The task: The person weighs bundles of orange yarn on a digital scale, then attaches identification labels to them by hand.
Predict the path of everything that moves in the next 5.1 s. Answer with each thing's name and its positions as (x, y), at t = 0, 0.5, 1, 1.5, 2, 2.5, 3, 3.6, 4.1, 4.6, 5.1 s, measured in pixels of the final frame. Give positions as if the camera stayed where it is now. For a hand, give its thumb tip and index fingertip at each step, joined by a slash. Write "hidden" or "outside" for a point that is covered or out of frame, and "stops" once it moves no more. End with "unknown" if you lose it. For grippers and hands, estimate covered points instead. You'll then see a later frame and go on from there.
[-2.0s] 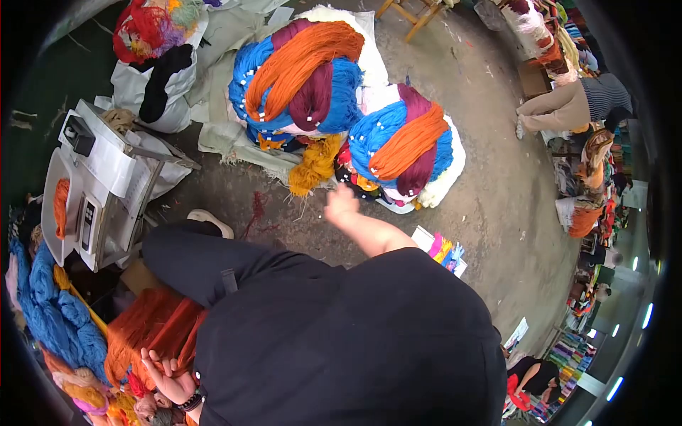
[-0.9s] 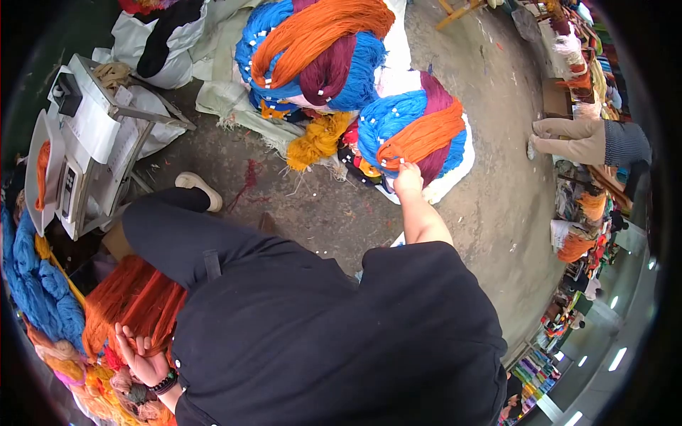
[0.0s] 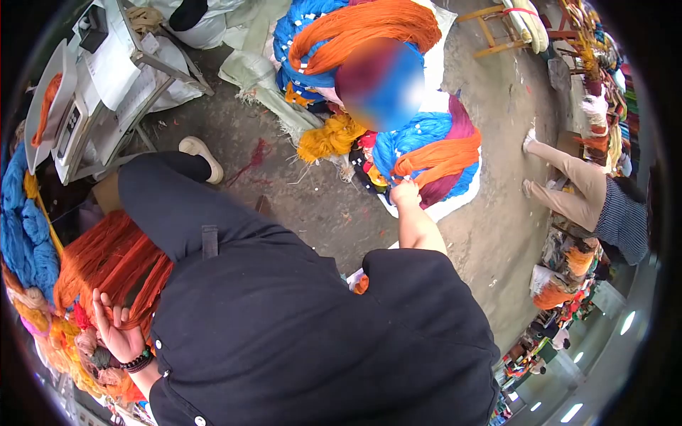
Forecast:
long orange yarn bundle: (141, 302) (140, 302) (140, 300) (118, 319) (119, 336) (108, 384) (114, 401) (109, 419) (95, 404) (90, 404) (123, 396)
small orange yarn bundle: (47, 108) (47, 108) (47, 108) (47, 108) hidden hidden (78, 353) (64, 345) (83, 351) hidden hidden
left hand: (96, 307)/(95, 288) (99, 307)/(97, 288) (101, 306)/(101, 294) (107, 329)/(110, 328) (115, 346)/(116, 345) (98, 389)/(89, 367) (103, 406)/(96, 389) outside/(87, 407) unknown
right hand: (400, 186)/(405, 180) (413, 180)/(409, 178) (382, 172)/(381, 170) (68, 154)/(63, 145) unknown

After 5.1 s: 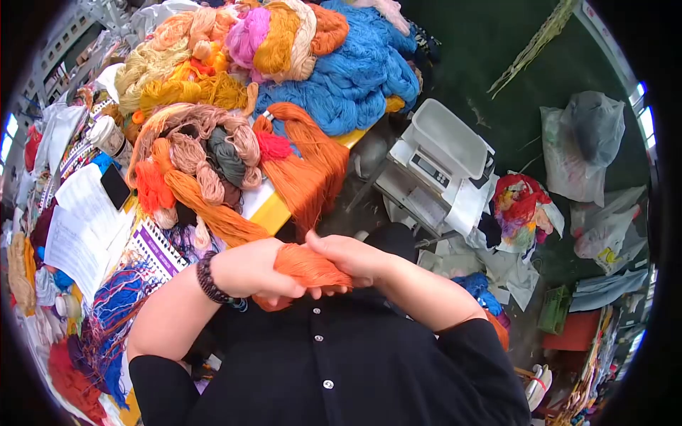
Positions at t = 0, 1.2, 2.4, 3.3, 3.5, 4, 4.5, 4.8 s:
long orange yarn bundle: (307, 268) (320, 214) (264, 236) (282, 255) (287, 256) (307, 252) (303, 255) (299, 256)
thick orange yarn skein with white labels: (307, 158) (307, 158) (302, 135) (369, 202) (374, 232) (362, 262) (351, 262) (346, 262)
left hand: (304, 294)/(307, 295) (297, 274)/(288, 213) (273, 239)/(279, 247) (285, 250)/(293, 252) (289, 250)/(298, 245) (315, 259)/(323, 255) (325, 265)/(324, 259) (323, 268)/(322, 262)
right hand: (309, 232)/(290, 267) (304, 240)/(293, 199) (260, 117)/(263, 118) (375, 214)/(356, 180) (381, 245)/(356, 206) (357, 267)/(342, 241) (340, 276)/(324, 264) (336, 276)/(321, 262)

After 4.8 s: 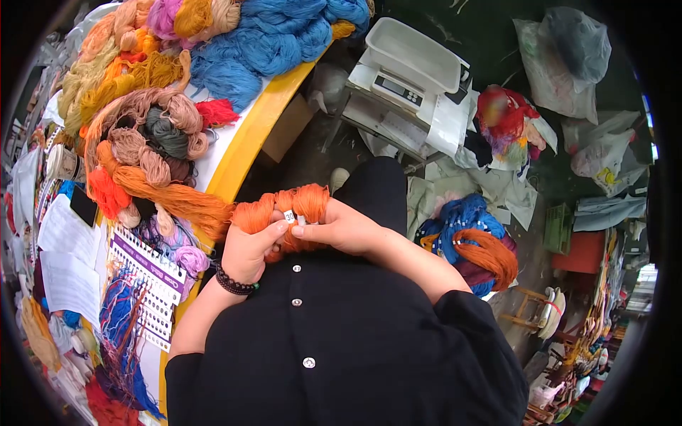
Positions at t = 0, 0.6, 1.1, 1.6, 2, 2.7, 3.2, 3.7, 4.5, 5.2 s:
long orange yarn bundle: (252, 216) (234, 223) (206, 241) (215, 238) (229, 246) (221, 231) (222, 228) (246, 228) (266, 226) (278, 226)
thick orange yarn skein with white labels: (303, 211) (294, 207) (238, 220) (248, 220) (255, 226) (255, 221) (259, 210) (283, 210) (317, 209) (323, 211)
left hand: (282, 223)/(280, 216) (256, 222)/(257, 227) (224, 248)/(230, 240) (231, 246)/(241, 238) (214, 218)/(248, 210) (228, 222)/(247, 211) (240, 237)/(252, 238) (256, 224)/(261, 224) (276, 223)/(280, 220) (294, 230)/(299, 229)
right hand: (295, 230)/(278, 217) (286, 227)/(273, 207) (229, 247)/(222, 239) (235, 245)/(226, 227) (248, 238)/(235, 221) (249, 235)/(239, 220) (241, 246)/(240, 230) (270, 249)/(275, 241) (293, 249)/(299, 242) (338, 235)/(326, 228)

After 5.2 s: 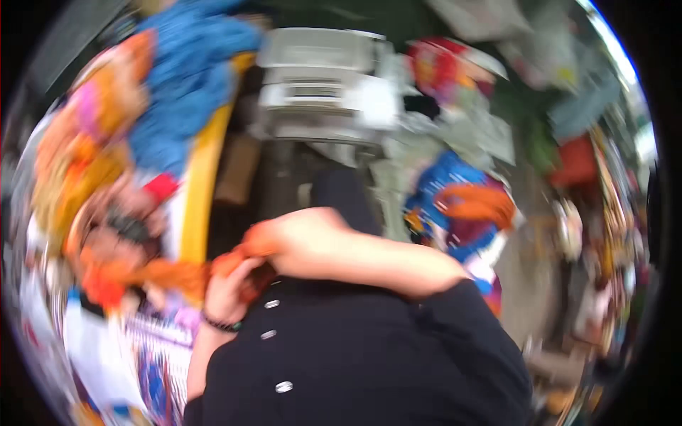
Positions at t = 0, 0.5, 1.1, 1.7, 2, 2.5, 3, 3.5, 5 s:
long orange yarn bundle: (232, 266) (220, 270) (248, 257) (250, 254) (259, 242) (230, 237) (236, 276) (193, 270) (201, 273)
thick orange yarn skein with white labels: (259, 240) (486, 186) (582, 154) (488, 208) (488, 208) (488, 208) hidden hidden hidden
left hand: (247, 265)/(252, 262) (225, 254)/(230, 253) (226, 239)/(231, 235) (229, 241)/(234, 236) (230, 234)/(243, 221) (244, 233)/(235, 211) (213, 249)/(226, 284) (200, 270)/(204, 254) (192, 270)/(196, 261)
right hand: (272, 257)/(261, 254) (603, 169)/(598, 136) (620, 157)/(622, 141) (409, 236)/(414, 229) (325, 221)/(322, 209) (251, 255)/(255, 268) (215, 272)/(222, 281) (211, 285)/(207, 274) (210, 258)/(210, 258)

